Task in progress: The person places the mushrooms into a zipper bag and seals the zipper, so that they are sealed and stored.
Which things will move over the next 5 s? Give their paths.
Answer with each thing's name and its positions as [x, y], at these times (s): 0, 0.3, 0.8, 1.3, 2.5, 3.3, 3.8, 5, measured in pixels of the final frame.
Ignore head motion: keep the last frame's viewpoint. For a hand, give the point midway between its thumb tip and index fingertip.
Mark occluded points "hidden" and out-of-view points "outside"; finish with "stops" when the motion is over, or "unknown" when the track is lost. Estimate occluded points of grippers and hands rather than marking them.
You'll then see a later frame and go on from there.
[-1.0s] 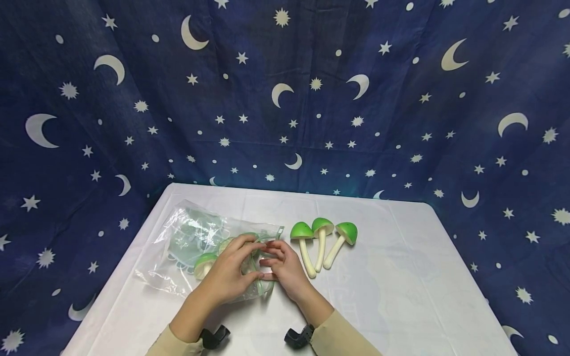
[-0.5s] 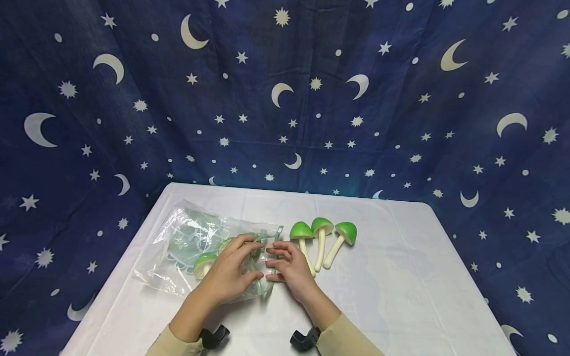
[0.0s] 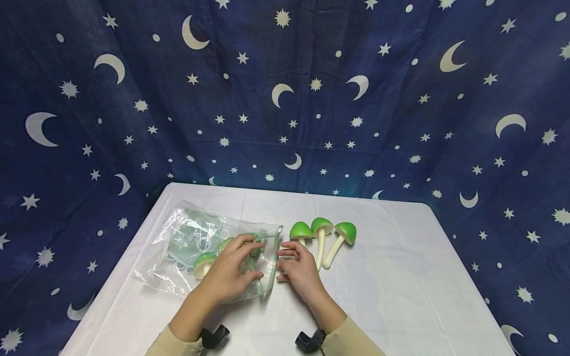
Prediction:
green-capped toy mushroom: [302, 236] [302, 236] [302, 236] [302, 236] [302, 236] [303, 243] [296, 245] [294, 246]
right hand: [281, 255] [286, 253] [296, 247] [303, 237] [310, 227] [305, 227] [300, 229] [295, 232]

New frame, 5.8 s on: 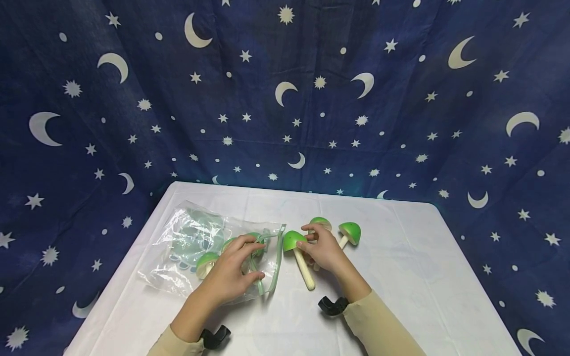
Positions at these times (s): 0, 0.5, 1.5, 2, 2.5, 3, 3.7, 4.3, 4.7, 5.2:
green-capped toy mushroom: [298, 254] [295, 258] [281, 254] [278, 251] [273, 254] [271, 254] [270, 254] stops
right hand: [301, 237] [300, 242] [294, 240] [293, 239] [286, 246] stops

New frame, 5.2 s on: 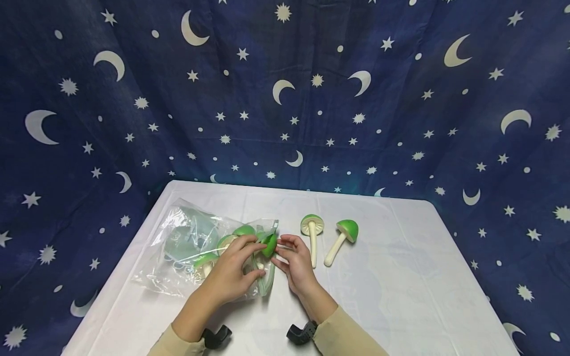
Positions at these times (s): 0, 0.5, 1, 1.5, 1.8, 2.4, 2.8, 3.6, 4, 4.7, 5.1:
right hand: [280, 245] [277, 248] [270, 253] [271, 250] [268, 252] [266, 255] [268, 252] [281, 248] [288, 245] [302, 231] [310, 224]

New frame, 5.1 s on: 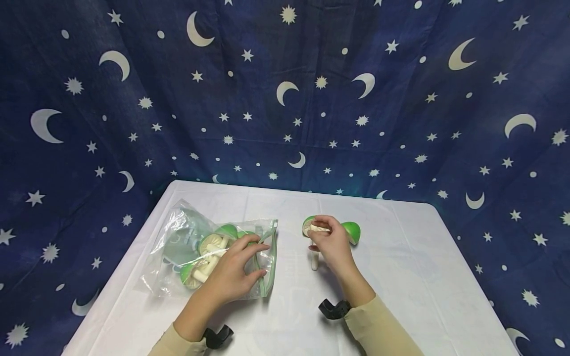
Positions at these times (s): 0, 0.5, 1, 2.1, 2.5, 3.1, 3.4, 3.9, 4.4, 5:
green-capped toy mushroom: [314, 236] [314, 236] [314, 236] [309, 238] [309, 238] [308, 241] [307, 244] [301, 249] [295, 250] [287, 248]
right hand: [313, 226] [321, 218] [323, 213] [313, 216] [311, 214] [312, 218] [310, 221] [304, 226] [299, 227] [298, 227]

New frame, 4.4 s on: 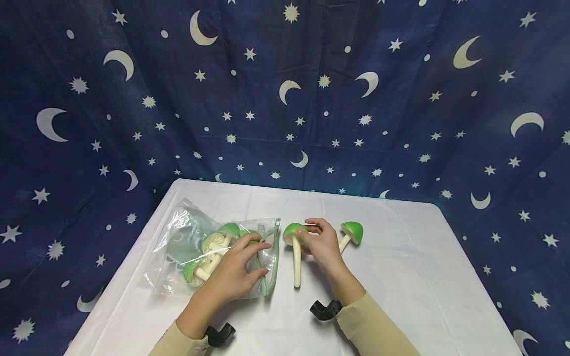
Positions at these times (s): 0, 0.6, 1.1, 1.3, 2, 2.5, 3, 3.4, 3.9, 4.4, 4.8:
green-capped toy mushroom: [297, 249] [289, 247] [284, 246] [282, 247] [279, 249] [277, 246] [272, 250] stops
right hand: [302, 227] [300, 226] [297, 230] [297, 233] [291, 241] [291, 239] [284, 243] stops

